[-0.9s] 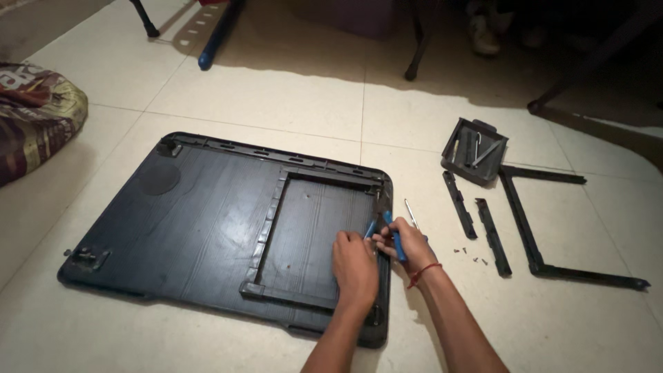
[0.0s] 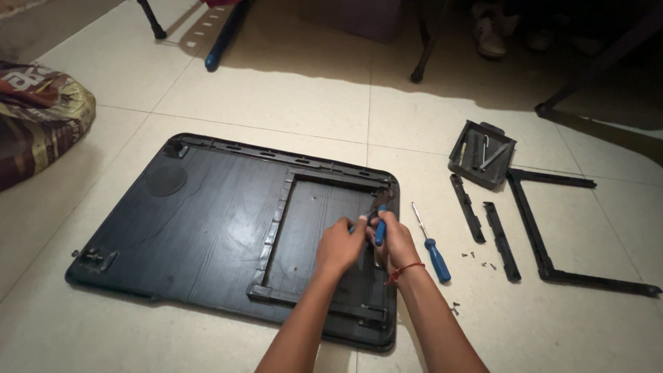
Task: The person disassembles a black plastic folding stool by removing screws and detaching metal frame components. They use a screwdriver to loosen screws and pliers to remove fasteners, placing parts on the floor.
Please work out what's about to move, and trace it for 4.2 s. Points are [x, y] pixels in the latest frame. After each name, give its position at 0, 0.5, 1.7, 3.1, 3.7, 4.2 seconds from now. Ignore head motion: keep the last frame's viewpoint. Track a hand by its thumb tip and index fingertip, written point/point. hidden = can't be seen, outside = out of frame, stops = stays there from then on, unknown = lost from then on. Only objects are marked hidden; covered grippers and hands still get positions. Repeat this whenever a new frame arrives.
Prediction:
blue-handled pliers: [377, 218] [377, 217] [371, 230] [346, 235] stops
left hand: [364, 218]/[353, 227] [391, 242]/[368, 241] [364, 235]/[376, 248] [326, 258]/[337, 260] [334, 259]/[343, 262] [335, 260]/[342, 264]
right hand: [384, 213]/[375, 224] [384, 216]/[376, 225] [371, 208]/[379, 236] [392, 199]/[395, 205] [389, 201]/[396, 204] [385, 208]/[398, 204]

